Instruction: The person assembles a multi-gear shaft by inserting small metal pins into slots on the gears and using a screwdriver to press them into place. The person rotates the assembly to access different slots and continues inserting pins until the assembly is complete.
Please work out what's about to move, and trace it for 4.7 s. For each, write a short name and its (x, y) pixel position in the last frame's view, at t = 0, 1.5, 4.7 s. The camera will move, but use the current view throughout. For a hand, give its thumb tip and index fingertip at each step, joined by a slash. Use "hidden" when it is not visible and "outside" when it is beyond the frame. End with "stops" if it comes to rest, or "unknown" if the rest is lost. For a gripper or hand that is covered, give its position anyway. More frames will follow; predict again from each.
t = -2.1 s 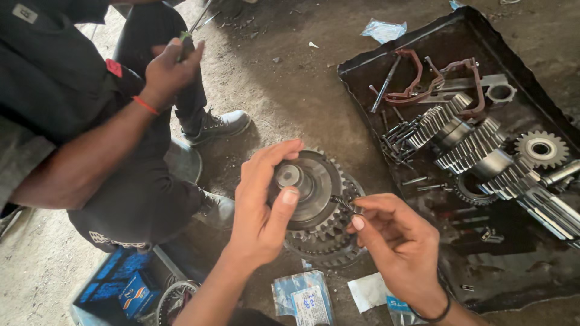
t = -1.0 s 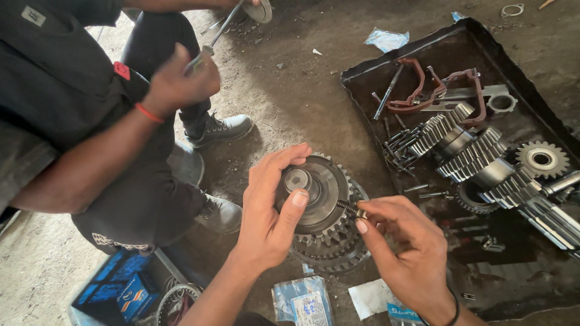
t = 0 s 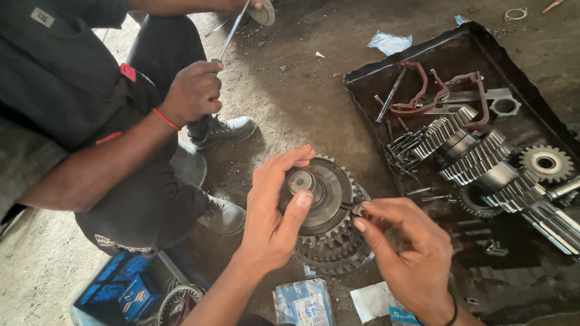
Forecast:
small metal pin with coil spring: (354, 208) (354, 206) (352, 195)
left hand: (310, 196)/(303, 152) (310, 190)/(303, 149) (254, 209)/(240, 186)
right hand: (361, 223)/(366, 207) (365, 218)/(368, 202) (492, 233)/(495, 232)

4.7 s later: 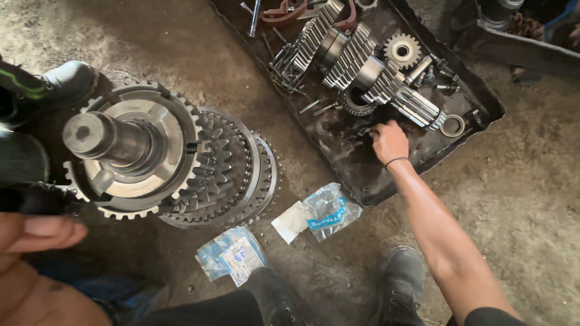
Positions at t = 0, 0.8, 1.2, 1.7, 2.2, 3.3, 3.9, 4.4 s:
small metal pin with coil spring: hidden hidden hidden hidden (320, 236) (320, 164) (318, 193) (313, 204)
left hand: (72, 211)/(29, 186) (77, 216)/(37, 194) outside/(286, 288) outside/(304, 297) (314, 247)/(317, 242) (300, 220)/(300, 215) (305, 223)/(307, 213) (298, 215)/(302, 211)
right hand: (373, 134)/(375, 132) (386, 139)/(383, 137) (381, 144)/(377, 138) (369, 157)/(368, 155) (333, 241)/(320, 229) (330, 169)/(314, 158) (325, 207)/(318, 184) (320, 214)/(308, 194)

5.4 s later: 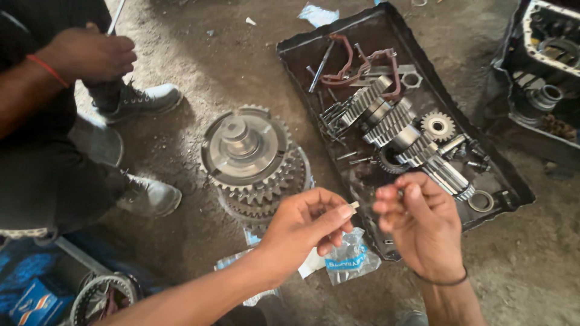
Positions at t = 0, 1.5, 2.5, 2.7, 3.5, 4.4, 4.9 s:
small metal pin with coil spring: (353, 206) (361, 217) (371, 220) (362, 224) (363, 218) (350, 204) (341, 206)
left hand: (345, 211)/(348, 213) (346, 211)/(351, 231) (342, 206)/(348, 190) (345, 209)/(350, 193) (350, 213)/(357, 198) (337, 239)/(333, 192) (339, 238)/(338, 190)
right hand: (413, 184)/(400, 180) (369, 228)/(362, 209) (372, 227)/(376, 211) (364, 232)/(369, 216) (362, 225)/(371, 212) (347, 212)/(359, 197) (340, 216)/(355, 202)

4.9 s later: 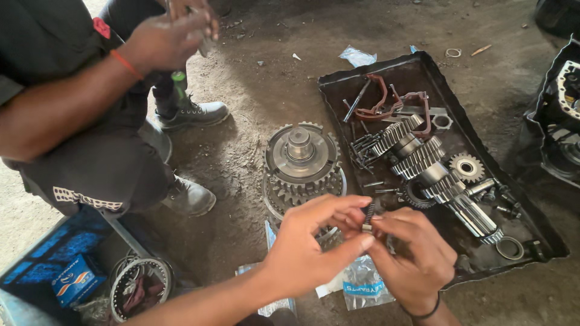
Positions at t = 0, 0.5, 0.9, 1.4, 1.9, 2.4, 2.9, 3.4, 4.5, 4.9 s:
small metal pin with coil spring: (369, 218) (352, 218) (333, 205) (304, 196) (229, 188) (232, 198) (239, 191) (247, 188) stops
left hand: (366, 245)/(368, 202) (338, 232)/(353, 205) (324, 222)/(331, 201) (299, 209)/(304, 192) (234, 201)/(235, 189) (241, 206)/(242, 193) (250, 203)/(246, 188) (257, 199)/(253, 187) (248, 194)/(248, 182) (249, 195)/(247, 183)
right hand: (365, 229)/(381, 216) (352, 238)/(365, 196) (338, 219)/(353, 187) (307, 214)/(314, 179) (324, 204)/(333, 167) (356, 206)/(364, 180) (355, 210)/(361, 186) (354, 209)/(358, 186) stops

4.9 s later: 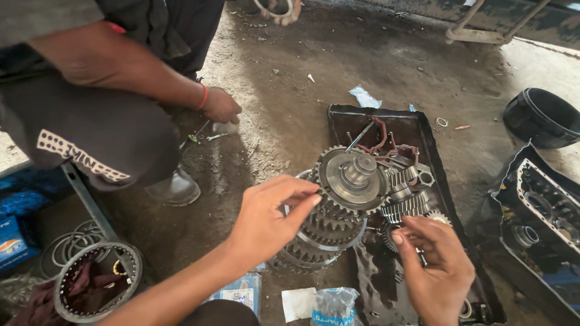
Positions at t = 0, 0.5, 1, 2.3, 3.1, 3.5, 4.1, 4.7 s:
left hand: (315, 200)/(316, 187) (315, 200)/(315, 191) (317, 201)/(317, 190) (161, 213)/(165, 205) outside (365, 308)/(366, 308) (382, 272)/(381, 268) (375, 264)/(373, 260)
right hand: (399, 237)/(410, 219) (399, 235)/(407, 219) (410, 234)/(419, 218) (395, 278)/(395, 272) (389, 283)/(389, 278) (389, 284)/(389, 276) (420, 266)/(422, 265) (401, 280)/(402, 278)

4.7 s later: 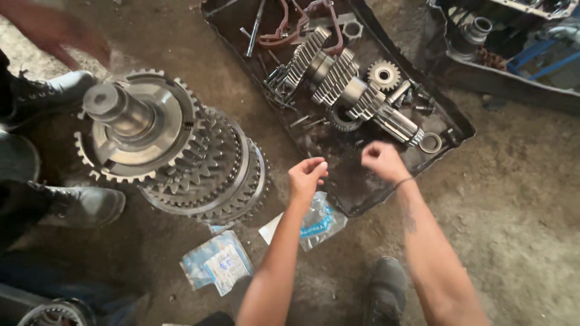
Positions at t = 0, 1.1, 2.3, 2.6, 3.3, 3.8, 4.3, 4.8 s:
small metal pin with coil spring: hidden (328, 156) (321, 153) (320, 155) (319, 154) (319, 153) (318, 150) (319, 148)
left hand: (325, 163)/(324, 159) (318, 158)/(321, 151) (315, 156)/(317, 149) (316, 157)/(318, 149) (312, 155)/(314, 147) (312, 153)/(314, 146) (312, 152)/(313, 144) (316, 151)/(316, 140)
right hand: (363, 159)/(364, 156) (336, 152)/(333, 147) (328, 153)/(323, 149) (324, 157)/(323, 155) (345, 143)/(341, 133) (336, 143)/(332, 138) (324, 150)/(321, 143) (325, 152)/(321, 144)

